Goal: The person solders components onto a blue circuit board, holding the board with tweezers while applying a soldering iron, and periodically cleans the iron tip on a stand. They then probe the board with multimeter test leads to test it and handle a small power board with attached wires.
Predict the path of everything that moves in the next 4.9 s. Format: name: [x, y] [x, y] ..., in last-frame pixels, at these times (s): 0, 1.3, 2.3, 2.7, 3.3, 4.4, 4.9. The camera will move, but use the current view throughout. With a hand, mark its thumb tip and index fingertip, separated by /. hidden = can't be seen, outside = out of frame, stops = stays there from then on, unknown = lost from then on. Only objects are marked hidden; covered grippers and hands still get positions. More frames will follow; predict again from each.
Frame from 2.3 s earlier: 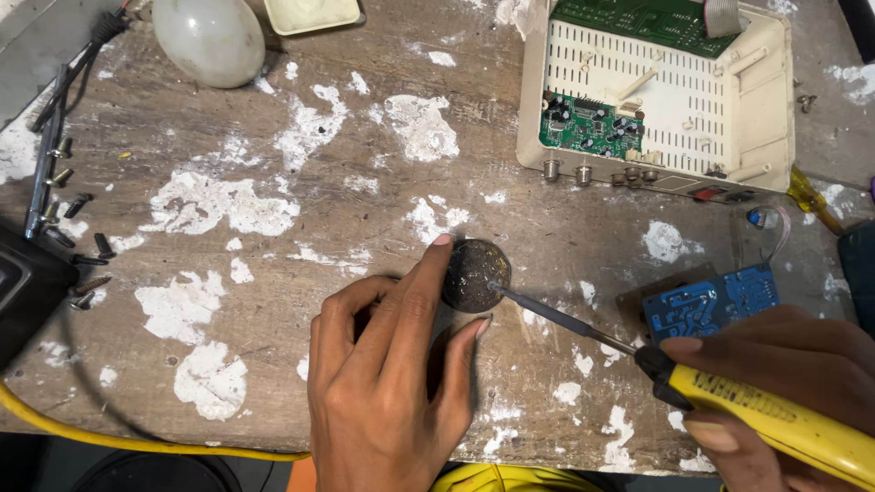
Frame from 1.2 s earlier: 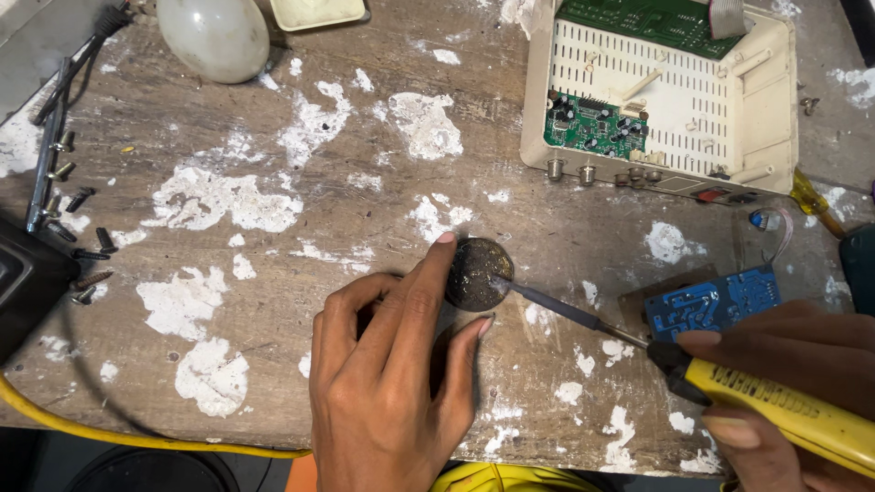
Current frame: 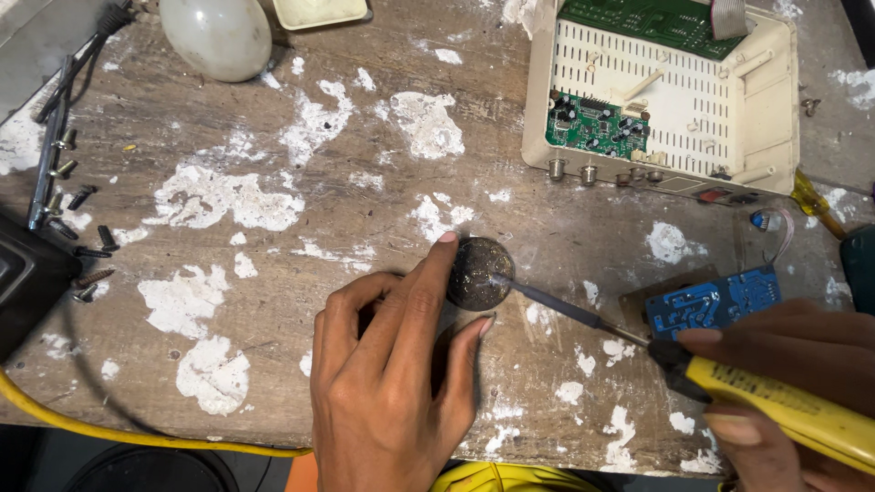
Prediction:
yellow soldering iron: [696, 372] [729, 389] [633, 429] [634, 426] [684, 441] [681, 376] [664, 385]
left hand: [476, 325]/[445, 237] [479, 312]/[468, 217] [461, 307]/[456, 213] [460, 305]/[453, 215] [459, 305]/[450, 216] [478, 327]/[450, 212] [479, 326]/[449, 212]
right hand: [714, 391]/[723, 342] [712, 401]/[736, 341] [649, 488]/[645, 418] [658, 489]/[653, 419] [649, 437]/[688, 380] [706, 407]/[700, 349] [673, 401]/[682, 348]

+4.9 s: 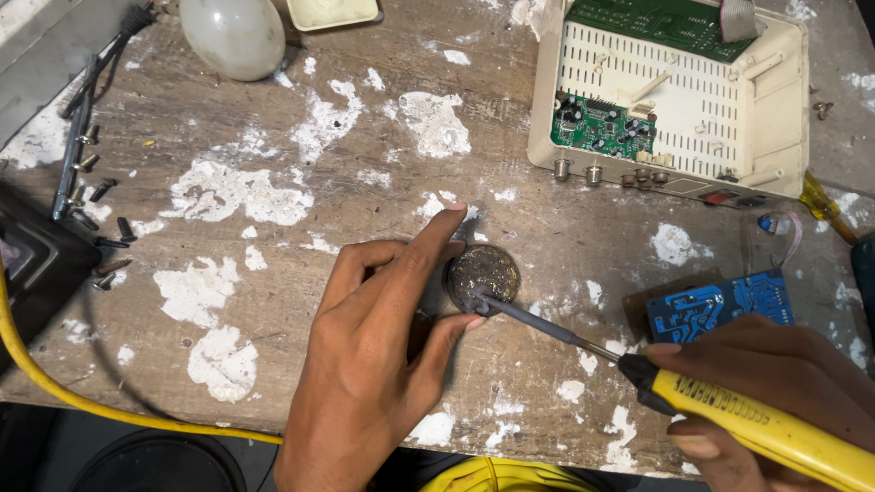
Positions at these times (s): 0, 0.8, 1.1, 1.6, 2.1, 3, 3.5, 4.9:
yellow soldering iron: [664, 384] [767, 375] outside outside outside outside outside outside
blue circuit board: [719, 314] [719, 314] [719, 314] [719, 314] [736, 329] [747, 327] stops
left hand: [481, 322]/[453, 209] [478, 326]/[460, 213] [483, 312]/[466, 225] [723, 412]/[700, 275] [707, 394]/[702, 275] [718, 397]/[727, 276] [721, 402]/[722, 270] [709, 398]/[727, 285]
right hand: [673, 400]/[683, 348] [787, 380]/[755, 341] outside/[861, 362] outside outside outside outside outside

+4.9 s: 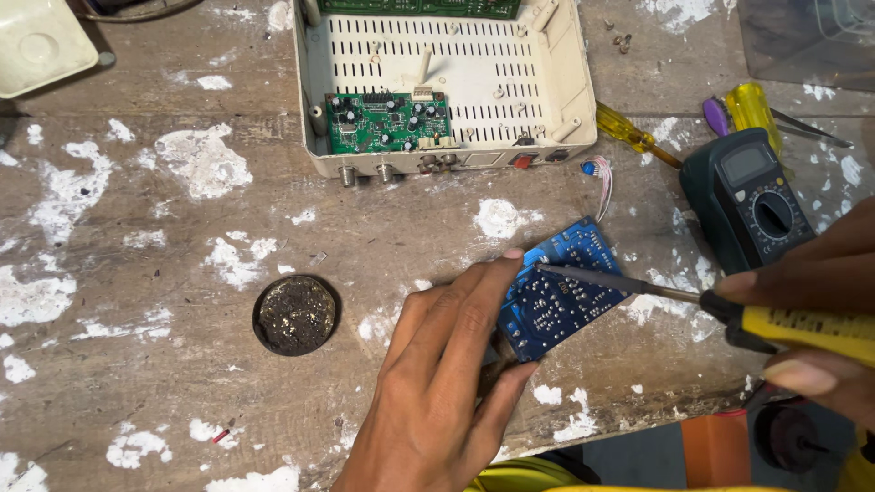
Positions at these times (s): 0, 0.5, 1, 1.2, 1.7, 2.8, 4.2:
yellow soldering iron: [749, 321] [717, 338] [763, 323] [760, 340] [764, 351] [760, 336] [796, 339]
right hand: [745, 361]/[725, 275] [729, 406]/[691, 293] [755, 360]/[746, 290] [770, 363]/[761, 299] [790, 390]/[764, 318] [788, 345]/[784, 308] [844, 342]/[821, 312]

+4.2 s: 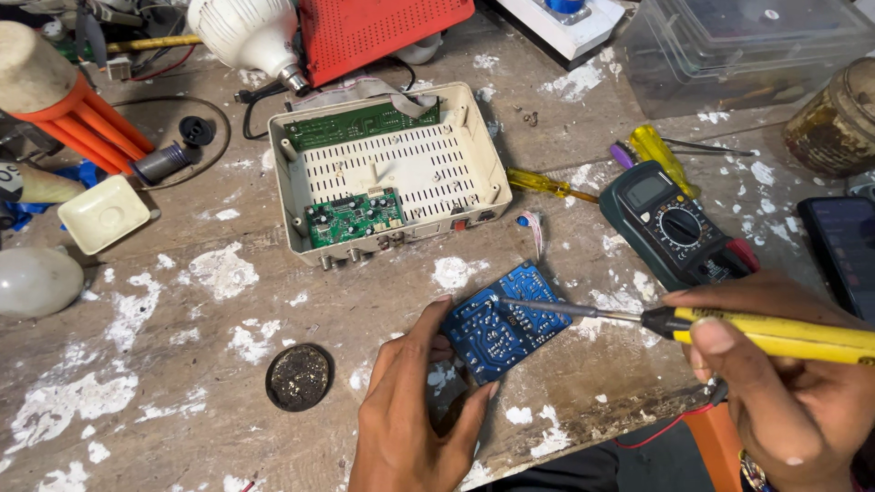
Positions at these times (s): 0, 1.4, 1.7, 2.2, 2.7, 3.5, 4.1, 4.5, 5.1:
yellow soldering iron: [681, 324] [619, 363] [641, 338] [662, 337] [670, 336] [669, 341] [656, 332] [654, 330] [691, 333]
left hand: [489, 389]/[439, 303] [489, 392]/[445, 310] [487, 390]/[435, 301] [491, 388]/[434, 294] [494, 380]/[429, 299] [445, 377]/[438, 371] [432, 388]/[420, 384] [489, 404]/[482, 392] [748, 273]/[752, 217]
right hand: [711, 318]/[693, 298] [622, 377]/[618, 331] [657, 336]/[653, 311] [681, 343]/[670, 305] [697, 345]/[684, 308] [696, 350]/[686, 328] [689, 352]/[666, 320] [684, 357]/[664, 319] [679, 346]/[674, 317]

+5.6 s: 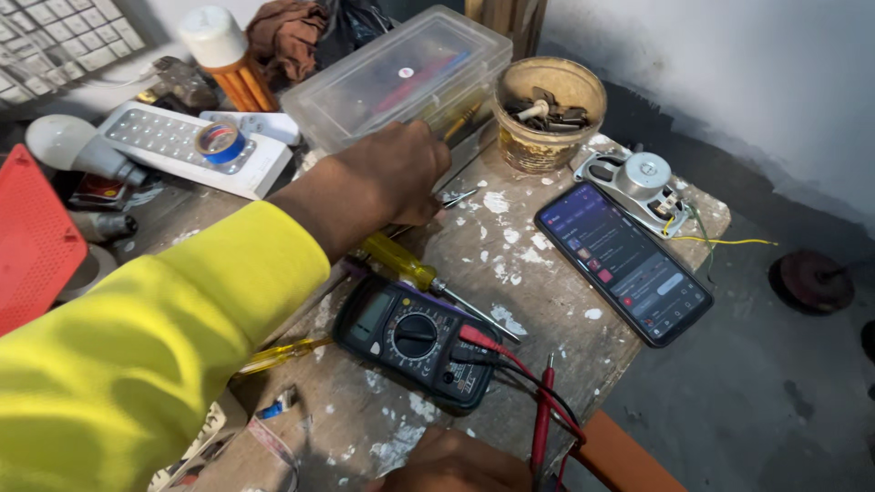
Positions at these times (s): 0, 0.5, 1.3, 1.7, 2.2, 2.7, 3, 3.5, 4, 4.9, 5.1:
yellow soldering iron: hidden hidden [421, 480] outside [456, 470] [526, 370] [537, 364] [531, 367] [508, 388] [472, 433] [470, 444]
metal tweezers: [457, 198] [463, 196] outside outside outside outside outside outside outside outside outside
left hand: [431, 216]/[428, 181] [438, 221]/[437, 201] outside outside outside outside outside outside outside outside outside
right hand: [394, 487]/[398, 460] [389, 491]/[396, 480] [447, 491]/[433, 452] outside/[389, 489] [431, 461]/[433, 476] [530, 414]/[528, 387] [540, 405]/[540, 387] [535, 412]/[533, 395] [513, 430]/[509, 413] [476, 456]/[465, 437] [474, 463]/[460, 445]

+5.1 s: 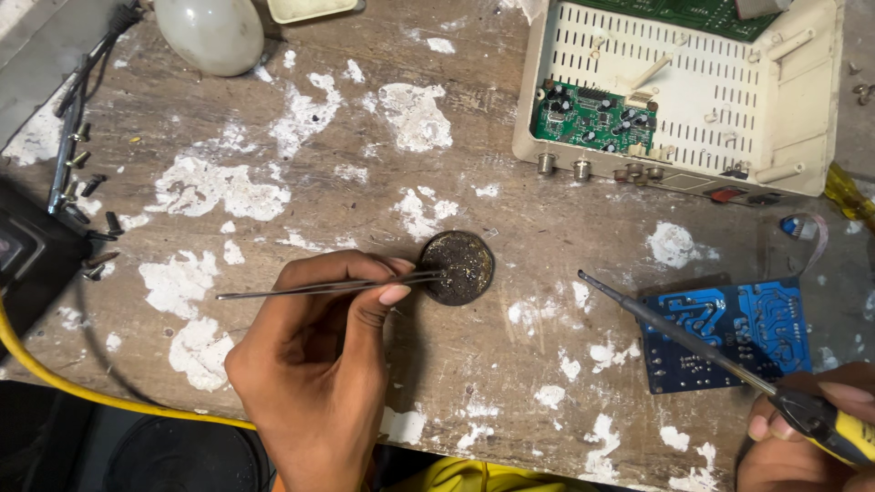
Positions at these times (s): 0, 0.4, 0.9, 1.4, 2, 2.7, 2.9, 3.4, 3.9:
yellow soldering iron: [838, 428] [840, 432] [801, 414] [681, 370] [695, 371] [697, 375] [671, 381] [745, 392] outside
metal tweezers: [334, 286] [352, 274] [363, 267] [364, 266] [367, 266] [357, 256] [358, 256] [364, 270] [610, 280]
left hand: [390, 281]/[376, 265] [402, 269]/[395, 253] [412, 262]/[405, 249] [407, 264]/[403, 250] [401, 266]/[404, 254] [396, 263]/[395, 252] [397, 261]/[397, 250] [408, 276]/[404, 262] [640, 289]/[639, 275]
right hand: [828, 443]/[802, 411] [839, 446]/[804, 408] [842, 435]/[789, 383] [686, 390]/[703, 352] [701, 385]/[716, 344] [713, 392]/[723, 349] [680, 393]/[699, 348] [771, 413]/[771, 368] outside

